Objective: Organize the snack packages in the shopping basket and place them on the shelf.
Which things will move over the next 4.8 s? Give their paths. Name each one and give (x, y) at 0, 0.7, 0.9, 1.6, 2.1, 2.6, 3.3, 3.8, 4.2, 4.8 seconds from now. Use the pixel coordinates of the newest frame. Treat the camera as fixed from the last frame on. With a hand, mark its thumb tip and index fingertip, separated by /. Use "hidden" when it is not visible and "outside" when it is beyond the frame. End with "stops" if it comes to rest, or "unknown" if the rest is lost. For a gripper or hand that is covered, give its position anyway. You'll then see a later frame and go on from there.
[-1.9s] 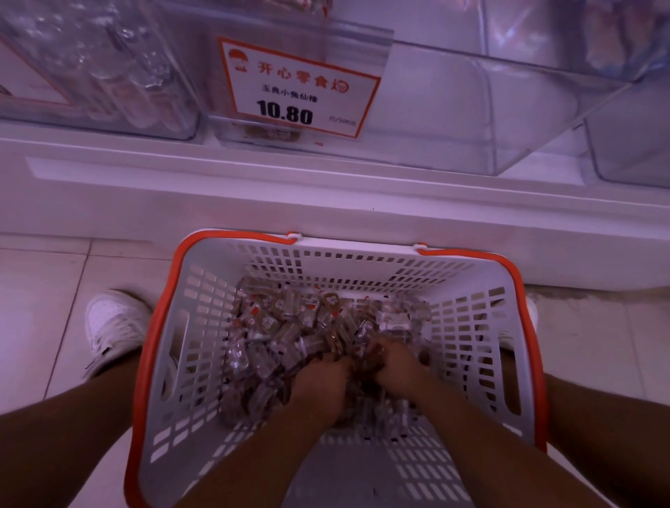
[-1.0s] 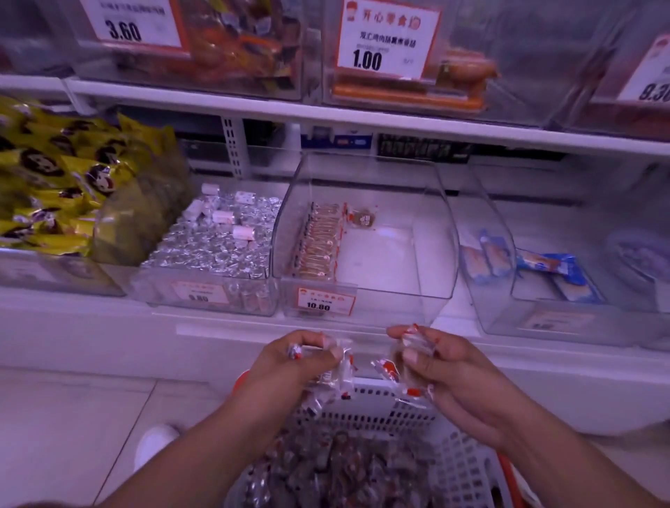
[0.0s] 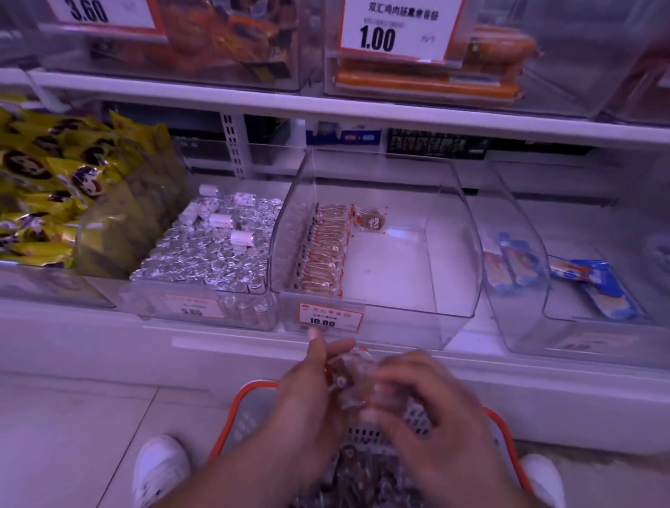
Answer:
bunch of clear-wrapped brown snacks: (358, 381) (371, 368) (375, 373) (381, 339) (368, 283) (370, 231) (369, 229) (369, 227) (375, 225) (375, 226)
left hand: (325, 329)/(360, 348) (366, 348)/(366, 340) (371, 345)/(371, 333) (390, 326)/(396, 335) (354, 290)/(359, 252) (287, 249)/(274, 220) (292, 256)/(279, 226) stops
right hand: (359, 410)/(365, 372) (378, 361)/(363, 351) (382, 357)/(357, 345) (380, 360)/(400, 307) (352, 322)/(366, 242) (374, 240)/(363, 221) (363, 236)/(369, 204) (367, 235)/(364, 218) (375, 235)/(376, 214) (362, 239)/(392, 204)

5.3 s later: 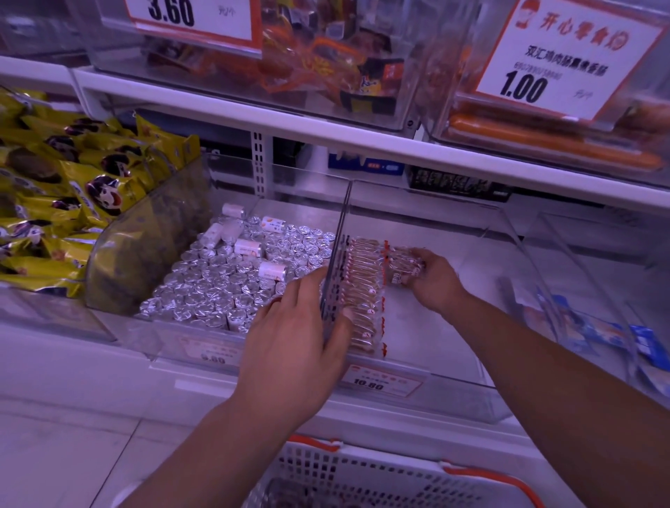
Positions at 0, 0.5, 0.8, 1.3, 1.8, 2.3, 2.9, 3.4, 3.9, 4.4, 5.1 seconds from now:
bunch of clear-wrapped brown snacks: hidden hidden hidden hidden outside outside outside outside outside outside (418, 437)
left hand: (347, 309)/(331, 272) (341, 313)/(327, 265) (383, 480)/(396, 459) outside outside outside outside outside outside outside (433, 441)/(415, 392)
right hand: (405, 279)/(407, 253) (423, 267)/(441, 226) outside outside outside outside outside outside outside outside (417, 459)/(389, 433)

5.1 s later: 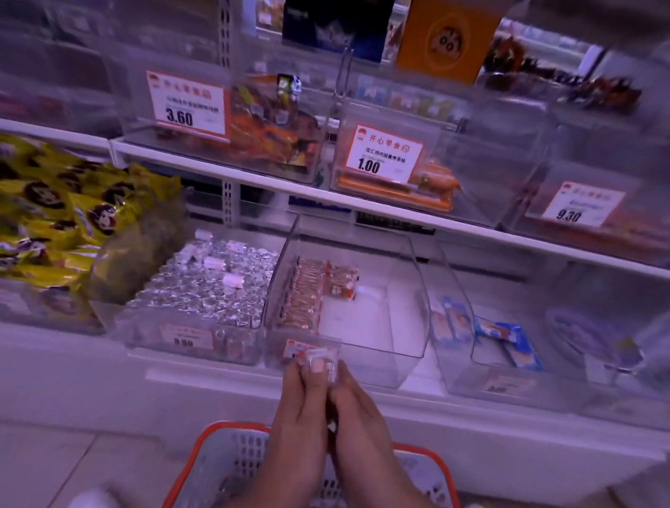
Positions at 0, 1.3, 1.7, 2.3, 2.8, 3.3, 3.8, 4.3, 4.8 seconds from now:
bunch of clear-wrapped brown snacks: (320, 367) (340, 301) (339, 295) (339, 297) (339, 297) (341, 303) stops
left hand: (324, 360)/(326, 347) (280, 313)/(269, 268) (280, 314)/(269, 271) (279, 314)/(267, 272) (280, 318)/(268, 275) (281, 399)/(298, 378) outside outside/(221, 500) (257, 497)/(262, 477)
right hand: (321, 383)/(304, 367) (340, 308)/(339, 282) (336, 306)/(346, 279) (345, 312)/(342, 274) (347, 310)/(349, 280) (320, 472)/(306, 457) outside outside outside

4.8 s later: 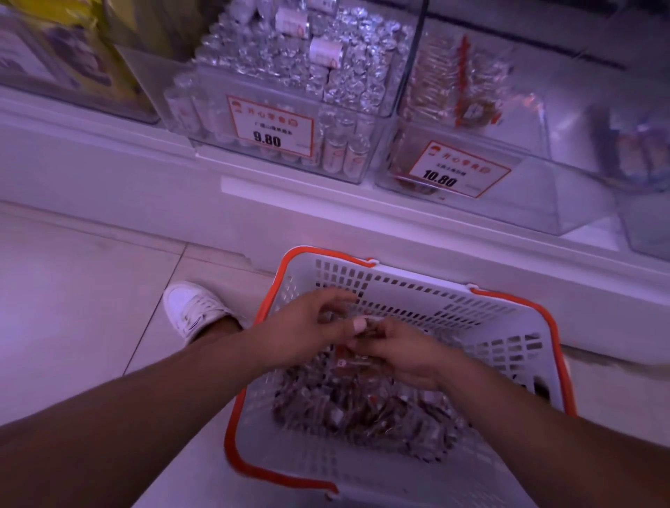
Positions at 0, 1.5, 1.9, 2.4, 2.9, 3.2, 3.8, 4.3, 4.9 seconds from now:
bunch of clear-wrapped brown snacks: (358, 335) (318, 315) (326, 301) (497, 247) (652, 168) outside (480, 116) (475, 120) (483, 120)
left hand: (364, 324)/(362, 304) (338, 296)/(336, 275) (342, 293)/(342, 281) (520, 208)/(490, 209) outside/(636, 110) outside/(625, 131) (471, 4)/outside (451, 52)/(433, 20) (452, 65)/(435, 26)
right hand: (344, 342)/(330, 328) (359, 405)/(356, 397) (395, 326)/(391, 312) (500, 245)/(492, 211) (627, 176)/(554, 147) outside/(576, 164) (474, 144)/(473, 117) (463, 146)/(477, 92) (484, 147)/(503, 97)

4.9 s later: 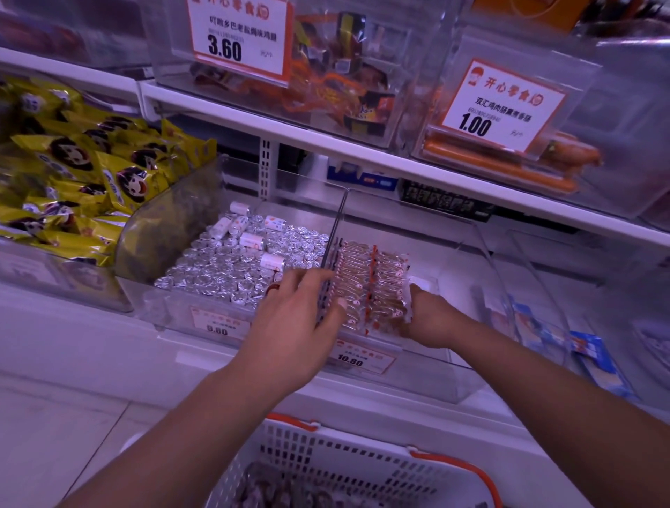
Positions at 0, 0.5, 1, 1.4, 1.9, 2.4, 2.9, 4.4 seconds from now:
bunch of clear-wrapped brown snacks: hidden hidden hidden hidden hidden outside outside (395, 427)
left hand: (341, 299)/(333, 271) (341, 300)/(333, 272) (342, 303)/(334, 273) (350, 473)/(357, 468) outside outside outside (392, 394)/(400, 412)
right hand: (394, 325)/(405, 288) (381, 325)/(386, 281) (381, 328)/(392, 271) outside outside outside outside (410, 424)/(409, 397)

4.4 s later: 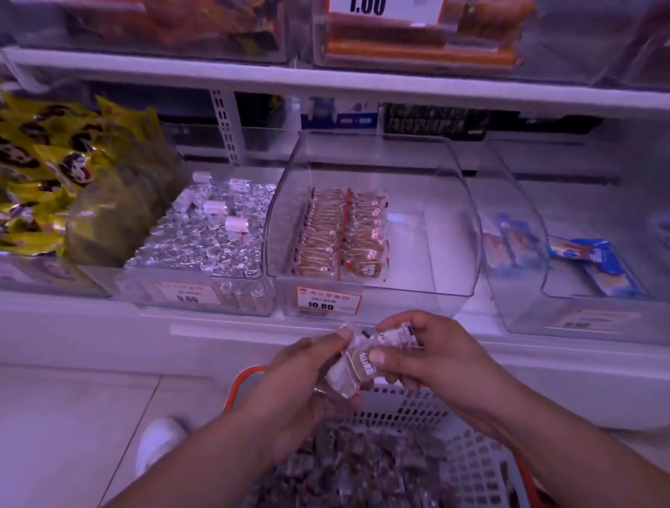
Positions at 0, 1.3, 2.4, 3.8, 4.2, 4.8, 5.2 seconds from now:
bunch of clear-wrapped brown snacks: (361, 361) (334, 359) (356, 339) (370, 266) (363, 266) (357, 266) (362, 270)
left hand: (355, 331)/(370, 347) (344, 333)/(339, 339) (325, 328)/(342, 343) (223, 240)/(237, 233) (239, 248)/(254, 240) stops
right hand: (368, 356)/(376, 332) (358, 406)/(333, 362) (367, 348)/(328, 328) (372, 302)/(369, 235) (371, 277)/(370, 260) (357, 280)/(356, 269) (373, 277)/(387, 270)

